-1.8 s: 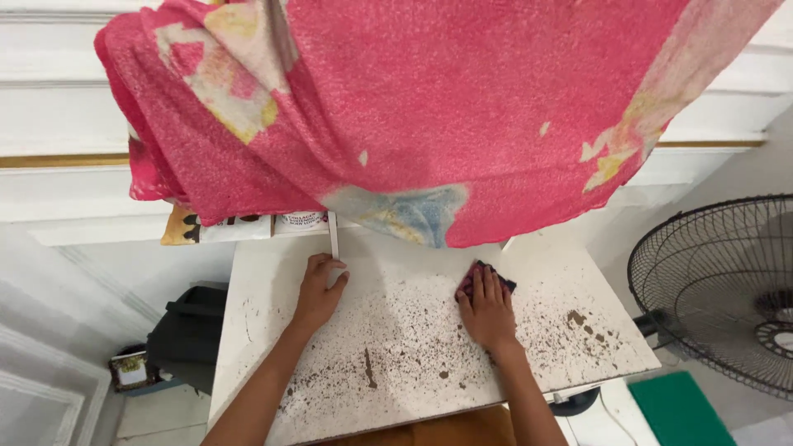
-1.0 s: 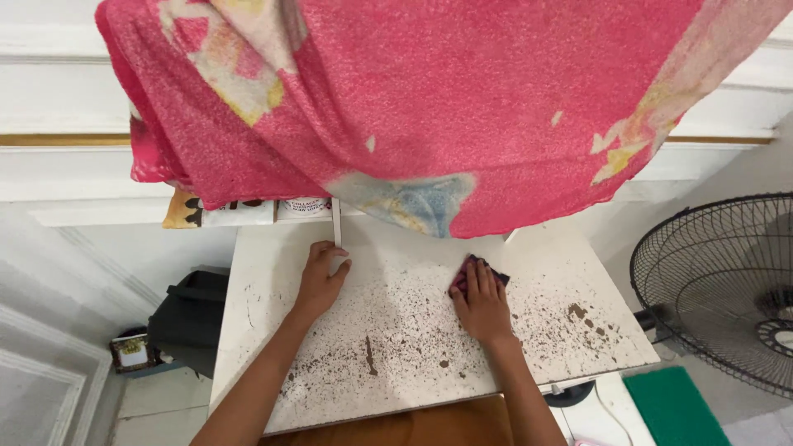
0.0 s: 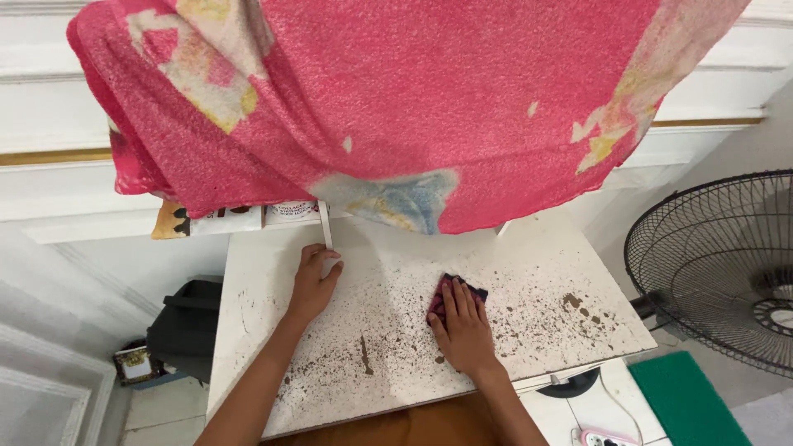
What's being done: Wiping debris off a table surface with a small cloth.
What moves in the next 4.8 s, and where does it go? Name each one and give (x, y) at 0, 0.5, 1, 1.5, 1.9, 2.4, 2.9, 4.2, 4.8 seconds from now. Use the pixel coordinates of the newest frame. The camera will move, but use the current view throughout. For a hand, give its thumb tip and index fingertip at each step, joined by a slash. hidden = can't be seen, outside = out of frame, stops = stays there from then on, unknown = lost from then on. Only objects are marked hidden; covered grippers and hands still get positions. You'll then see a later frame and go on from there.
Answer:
small dark magenta cloth: (456, 297) (468, 271) (463, 276) (499, 257) (466, 286) (501, 251) (503, 246) (514, 249) (506, 251)
right hand: (433, 317)/(450, 284) (446, 288)/(461, 258) (446, 295)/(456, 262) (478, 269)/(495, 243) (447, 307)/(459, 273) (479, 260)/(492, 237) (480, 252)/(496, 236) (491, 252)/(509, 238) (485, 256)/(500, 240)

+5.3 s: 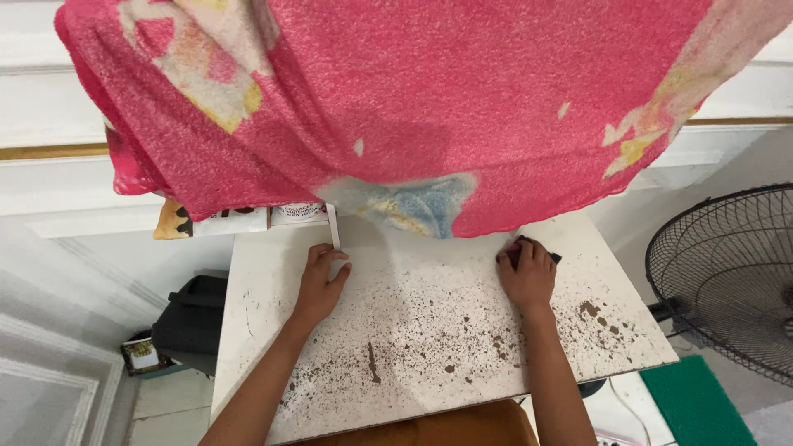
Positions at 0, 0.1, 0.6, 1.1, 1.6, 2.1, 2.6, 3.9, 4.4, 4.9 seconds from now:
small dark magenta cloth: (527, 253) (522, 255) (521, 254) (517, 253) (517, 253) (510, 252) (435, 278) (467, 268) (513, 262) (418, 268)
right hand: (502, 256)/(520, 241) (498, 257)/(516, 241) (495, 258)/(513, 240) (494, 259)/(511, 240) (493, 259)/(511, 240) (488, 261)/(504, 241) (418, 300)/(424, 265) (447, 285)/(460, 252) (488, 270)/(511, 245) (397, 284)/(412, 251)

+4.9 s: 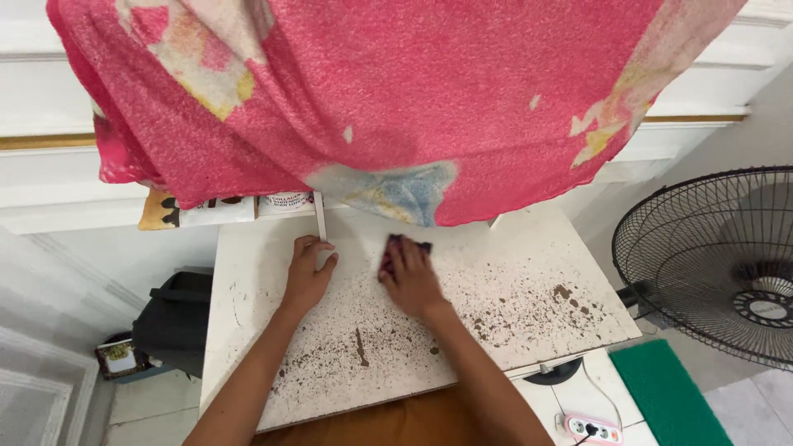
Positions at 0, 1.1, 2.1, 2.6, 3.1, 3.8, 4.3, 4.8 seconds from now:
small dark magenta cloth: (403, 256) (363, 276) (322, 271) (269, 263) (342, 272) (305, 272) (351, 277) (322, 272)
left hand: (334, 257)/(330, 248) (385, 305)/(375, 269) (355, 281)/(334, 254) (302, 279)/(287, 247) (370, 295)/(354, 260) (342, 288)/(316, 255) (387, 300)/(367, 263) (349, 288)/(338, 257)
right hand: (382, 273)/(396, 240) (403, 230)/(404, 216) (401, 238)/(405, 224) (401, 239)/(405, 229) stops

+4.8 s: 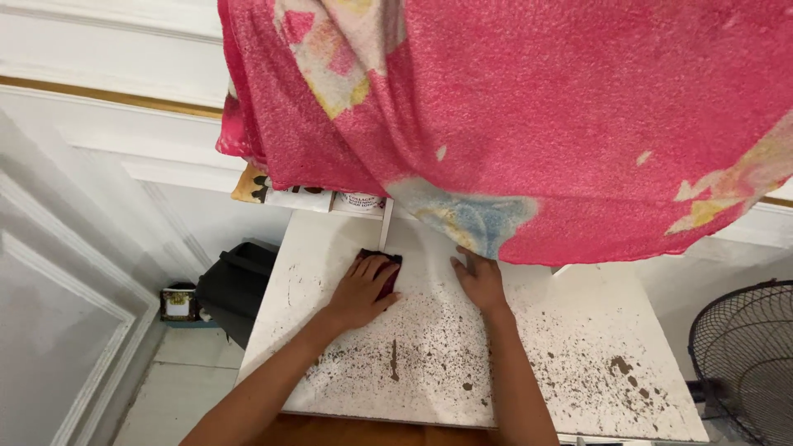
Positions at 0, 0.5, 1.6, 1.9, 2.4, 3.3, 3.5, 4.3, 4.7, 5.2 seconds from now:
small dark magenta cloth: (377, 273) (359, 272) (354, 268) (384, 273) (357, 267) (362, 270) (374, 269) (355, 269) (386, 276) (336, 267)
left hand: (399, 295)/(394, 262) (390, 297)/(378, 260) (385, 290)/(371, 254) (411, 298)/(399, 259) (382, 286)/(374, 254) (391, 294)/(380, 257) (402, 294)/(391, 258) (386, 291)/(373, 255) (411, 301)/(402, 265) (366, 288)/(352, 252)

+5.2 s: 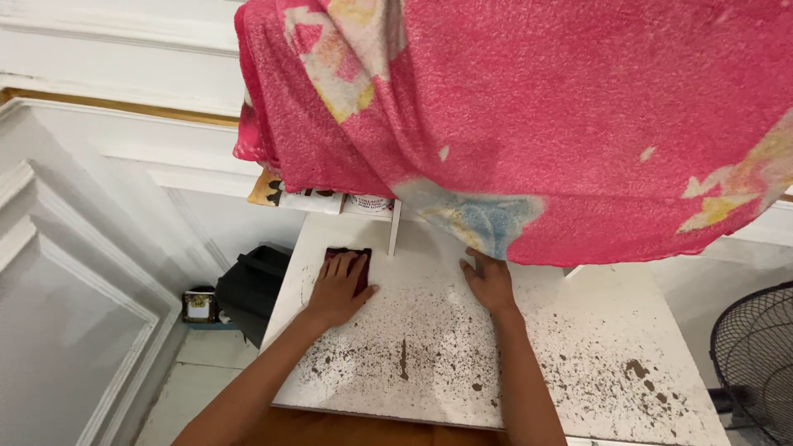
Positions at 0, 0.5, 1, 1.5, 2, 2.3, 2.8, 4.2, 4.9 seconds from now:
small dark magenta cloth: (347, 269) (400, 274) (333, 262) (307, 267) (364, 277) (337, 257) (299, 345) (285, 339) (277, 361)
left hand: (376, 289)/(363, 254) (426, 300)/(416, 262) (360, 279)/(347, 248) (343, 283)/(323, 250) (394, 302)/(378, 263) (367, 276)/(353, 243) (330, 371)/(315, 327) (310, 363)/(296, 321) (303, 386)/(288, 342)

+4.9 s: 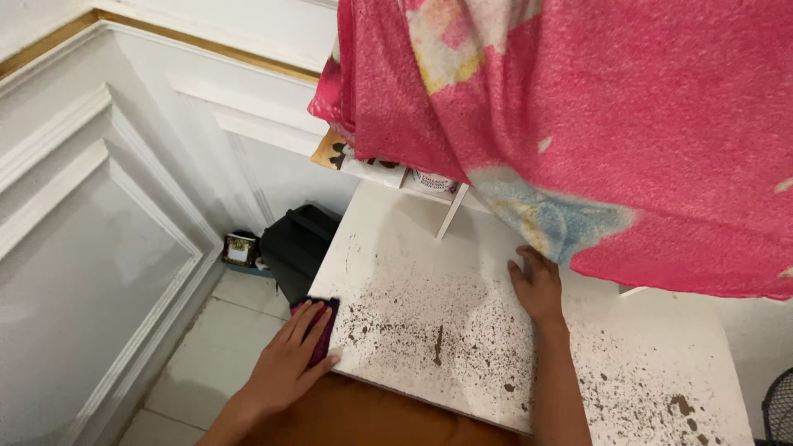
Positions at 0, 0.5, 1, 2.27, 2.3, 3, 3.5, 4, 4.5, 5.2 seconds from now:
small dark magenta cloth: (313, 326) (340, 265) (353, 225) (335, 274) (334, 278) (328, 293) (339, 262) (341, 260) (338, 263) (356, 211)
left hand: (335, 356)/(326, 309) (361, 292)/(348, 252) (375, 247)/(363, 214) (357, 301)/(344, 260) (356, 304)/(343, 263) (351, 320)/(338, 277) (362, 287)/(349, 248) (360, 284)/(351, 249) (360, 285)/(350, 249) (376, 231)/(365, 200)

